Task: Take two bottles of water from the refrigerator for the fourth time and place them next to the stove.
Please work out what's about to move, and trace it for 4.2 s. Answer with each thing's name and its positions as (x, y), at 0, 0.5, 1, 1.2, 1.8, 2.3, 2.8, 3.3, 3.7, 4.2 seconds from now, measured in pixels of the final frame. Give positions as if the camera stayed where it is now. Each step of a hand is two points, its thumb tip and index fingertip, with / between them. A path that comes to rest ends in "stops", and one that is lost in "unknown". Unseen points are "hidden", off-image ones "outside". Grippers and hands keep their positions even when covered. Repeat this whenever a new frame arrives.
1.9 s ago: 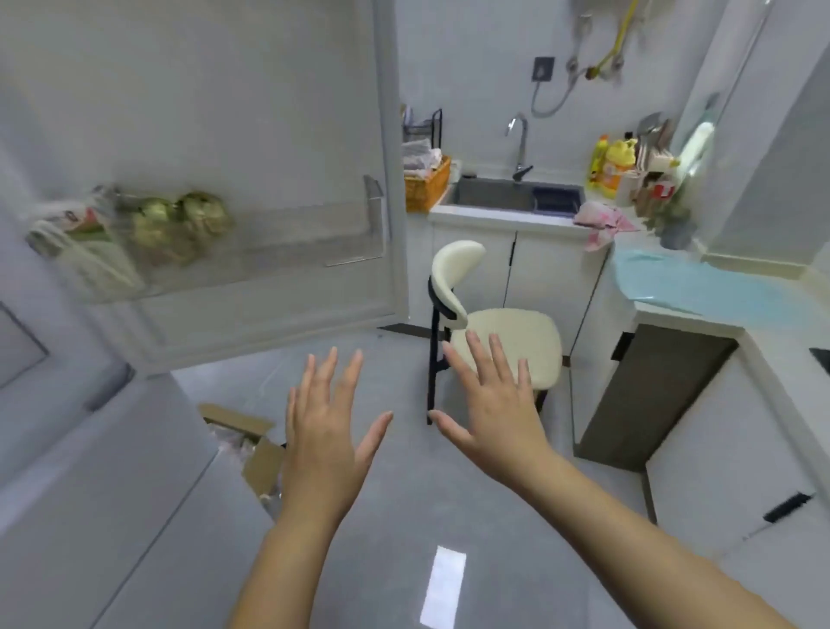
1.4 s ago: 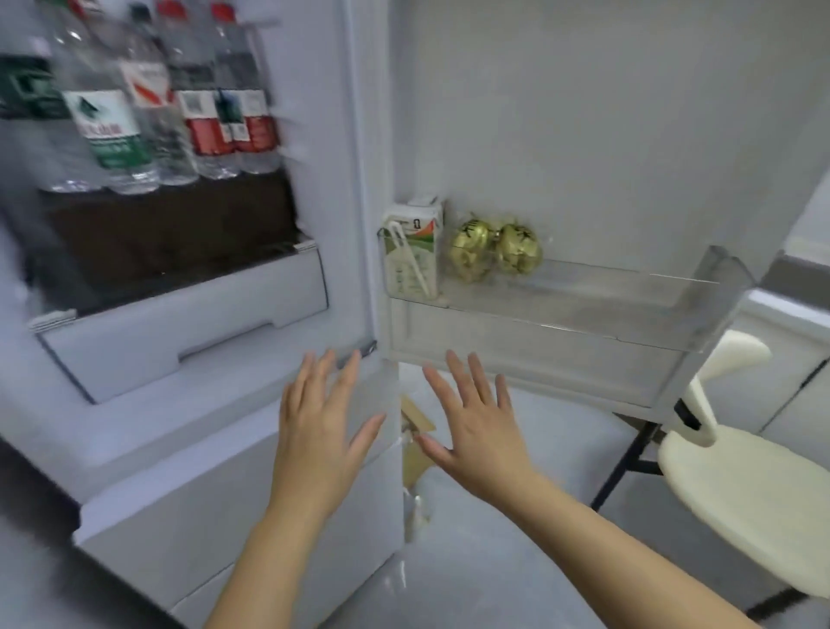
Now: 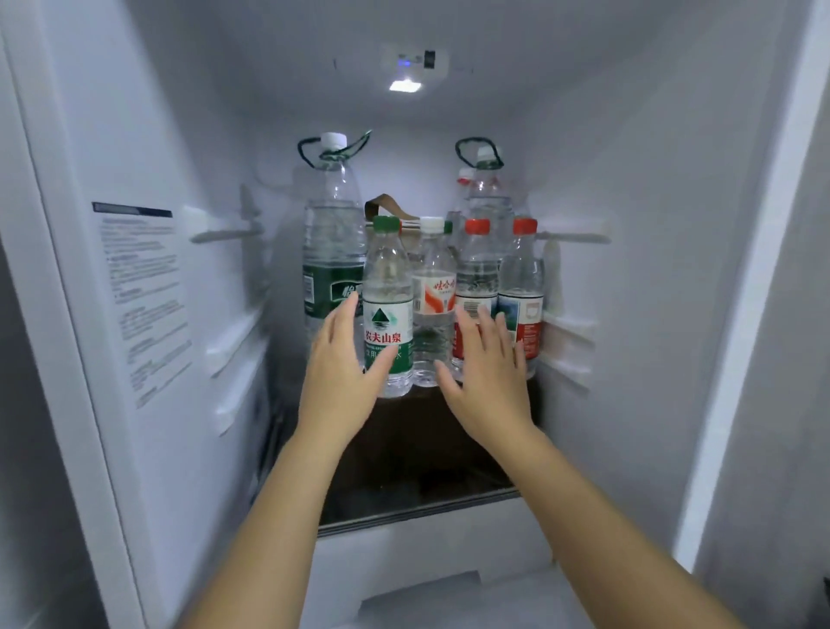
green-capped water bottle with green and white label: (388, 311) (388, 311) (341, 318) (336, 323) (333, 317) (334, 321) (373, 532) (387, 586) stops
white-capped water bottle with red and white label: (433, 305) (433, 305) (427, 307) (425, 307) (416, 313) (423, 302) (473, 526) (472, 566) (463, 557) (467, 558)
left hand: (393, 342)/(352, 288) (402, 240)/(388, 245) (342, 220)/(343, 233) (333, 231)/(332, 240) (347, 290)/(319, 284) (358, 335)/(326, 322) (406, 562)/(371, 531) (415, 627)/(377, 583) outside/(383, 571) outside/(396, 612)
right hand: (438, 357)/(463, 301) (420, 263)/(430, 214) (418, 227)/(428, 222) (414, 224)/(417, 221) (399, 244)/(403, 233) (402, 299)/(426, 276) (444, 545)/(474, 497) (443, 595)/(476, 535) (438, 617)/(454, 544) (434, 625)/(450, 566)

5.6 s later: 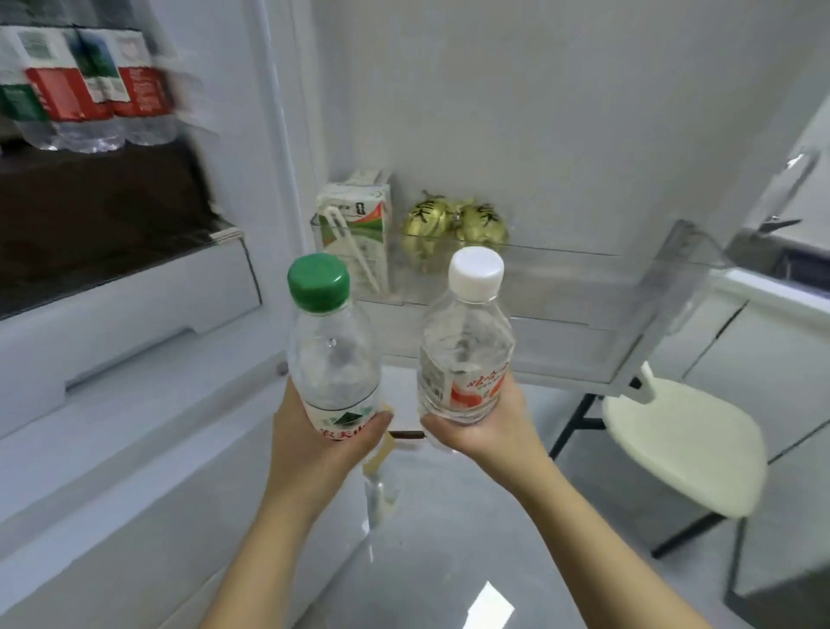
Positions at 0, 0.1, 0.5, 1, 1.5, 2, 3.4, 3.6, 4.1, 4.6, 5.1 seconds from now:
green-capped water bottle with green and white label: (336, 363) (394, 362) (608, 363) outside outside hidden hidden hidden hidden hidden hidden
white-capped water bottle with red and white label: (466, 353) (523, 362) (770, 410) outside hidden hidden hidden hidden hidden hidden hidden
left hand: (397, 419)/(349, 366) (446, 419)/(406, 368) (642, 434)/(609, 365) outside unknown
right hand: (425, 420)/(446, 370) (473, 424)/(500, 381) (670, 446)/(731, 406) outside unknown

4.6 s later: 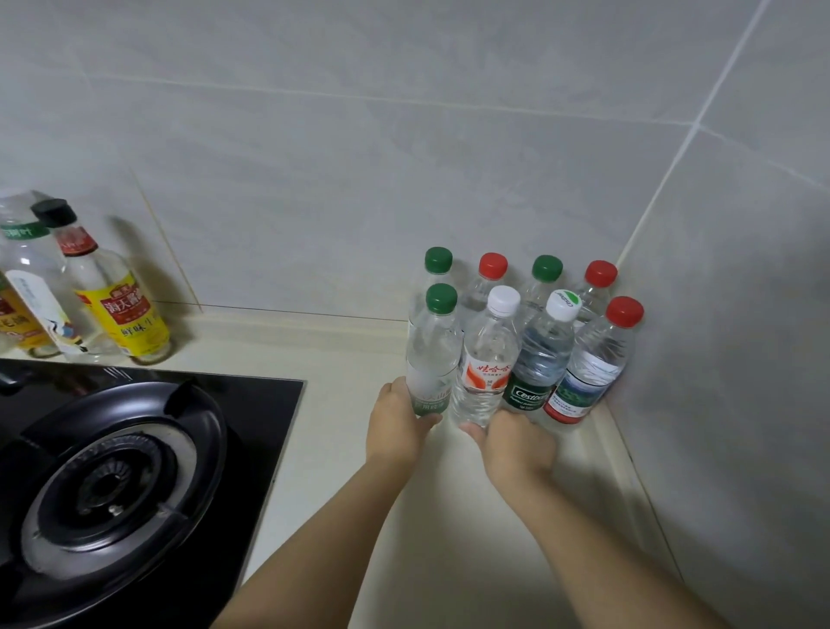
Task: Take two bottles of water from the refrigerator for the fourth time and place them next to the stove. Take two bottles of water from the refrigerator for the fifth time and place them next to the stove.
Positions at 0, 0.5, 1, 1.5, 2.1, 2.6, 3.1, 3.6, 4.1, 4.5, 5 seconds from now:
left hand: (436, 413)/(419, 389) (445, 402)/(412, 367) (448, 391)/(418, 352) (379, 475)/(349, 397) outside unknown
right hand: (468, 418)/(497, 424) (466, 403)/(490, 423) (465, 380)/(478, 410) (446, 452)/(461, 414) outside/(57, 607) unknown

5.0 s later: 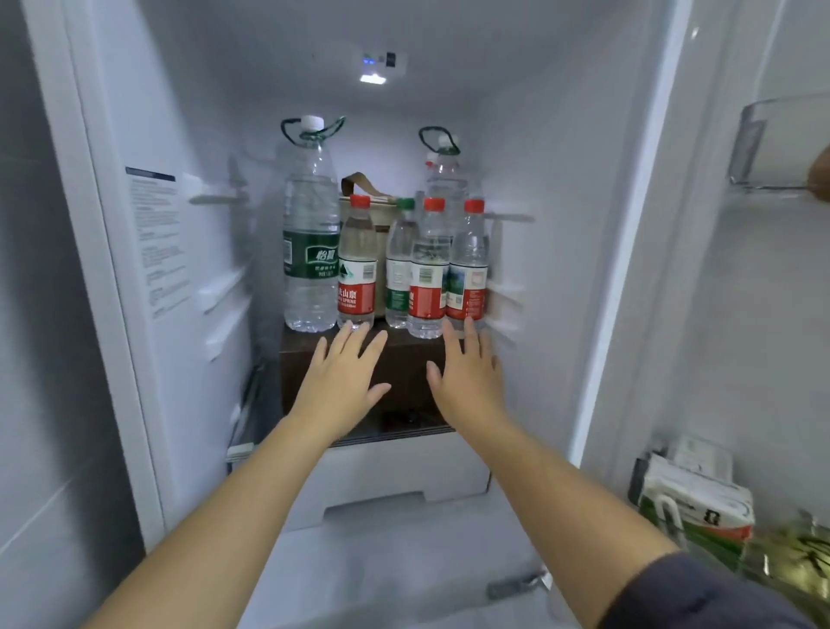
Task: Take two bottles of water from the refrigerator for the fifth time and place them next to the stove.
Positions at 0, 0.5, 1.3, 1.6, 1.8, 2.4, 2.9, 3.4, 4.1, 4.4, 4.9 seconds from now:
red-capped water bottle with red and white label: (428, 270) (428, 270) (411, 264) (381, 332) (376, 393) (369, 489) (369, 484) (369, 482) (373, 485) (377, 486) (432, 525)
red-capped water bottle with red and white label: (468, 267) (468, 267) (457, 268) (449, 329) (438, 382) (425, 476) (424, 474) (424, 471) (431, 476) (439, 482) (520, 576)
left hand: (389, 377)/(381, 323) (441, 231)/(422, 192) (430, 191)/(425, 201) (409, 253)/(405, 258) (402, 323)/(396, 320) (388, 433)/(384, 424) (380, 438)/(366, 417) (376, 531)/(351, 479) (390, 522)/(382, 504) (398, 532)/(385, 507) (455, 617)/(440, 557)
right hand: (431, 359)/(450, 315) (460, 230)/(484, 199) (455, 200)/(468, 201) (441, 253)/(453, 251) (426, 315)/(438, 309) (413, 423)/(424, 406) (418, 434)/(430, 414) (411, 519)/(433, 475) (407, 520)/(410, 481) (405, 523)/(419, 485) outside/(493, 580)

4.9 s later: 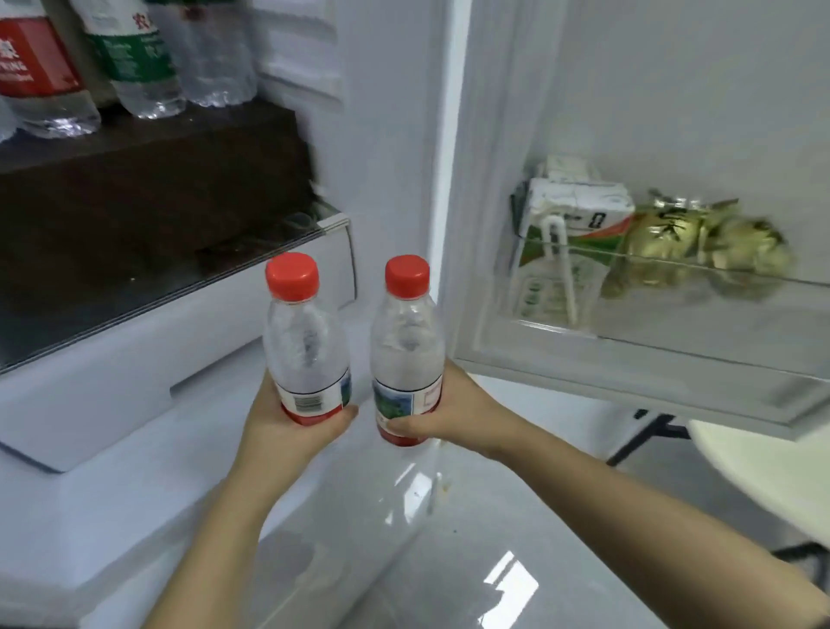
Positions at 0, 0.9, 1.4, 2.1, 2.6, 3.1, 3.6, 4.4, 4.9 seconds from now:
red-capped water bottle with red and white label: (307, 350) outside outside hidden hidden hidden hidden hidden hidden
red-capped water bottle with red and white label: (407, 354) outside hidden hidden hidden hidden hidden hidden hidden
left hand: (358, 416)/(326, 374) outside outside unknown
right hand: (390, 425)/(385, 370) outside outside unknown

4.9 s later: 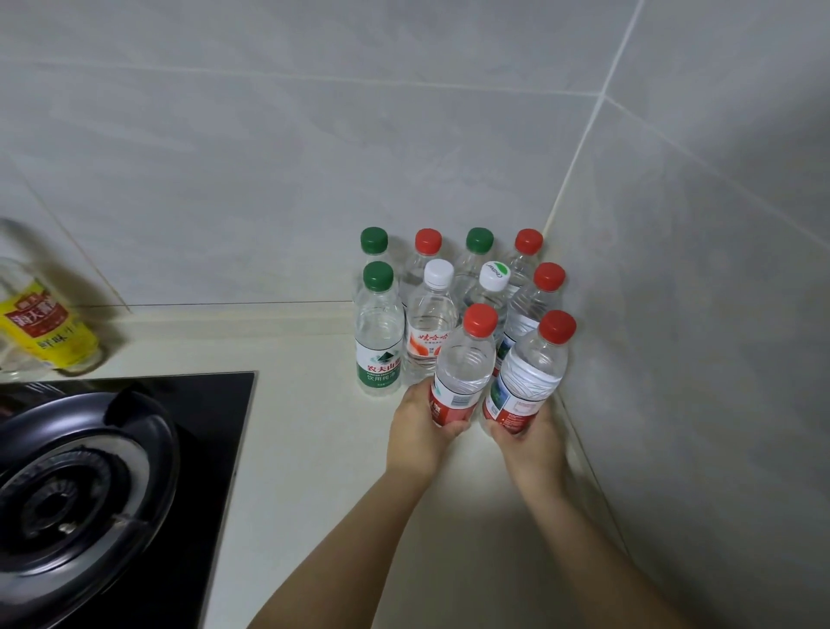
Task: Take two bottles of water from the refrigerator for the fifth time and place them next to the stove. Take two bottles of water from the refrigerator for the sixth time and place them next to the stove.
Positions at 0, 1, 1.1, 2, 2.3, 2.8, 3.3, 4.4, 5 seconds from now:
red-capped water bottle with red and white label: (463, 370) (491, 365) (491, 366) (491, 371) (492, 369) (490, 373) (490, 373) hidden hidden
red-capped water bottle with red and white label: (529, 375) (546, 367) (545, 368) (546, 369) (547, 366) (544, 373) (544, 373) hidden hidden
left hand: (471, 422)/(448, 380) (479, 417)/(458, 397) (483, 419)/(459, 397) (463, 395)/(520, 346) (456, 402)/(516, 345) (459, 413)/(520, 349) (359, 612)/(337, 491) unknown
right hand: (482, 423)/(515, 391) (517, 422)/(513, 433) (518, 424)/(516, 436) (537, 423)/(532, 353) (538, 413)/(535, 347) (535, 438)/(536, 360) (450, 600)/(463, 500) unknown

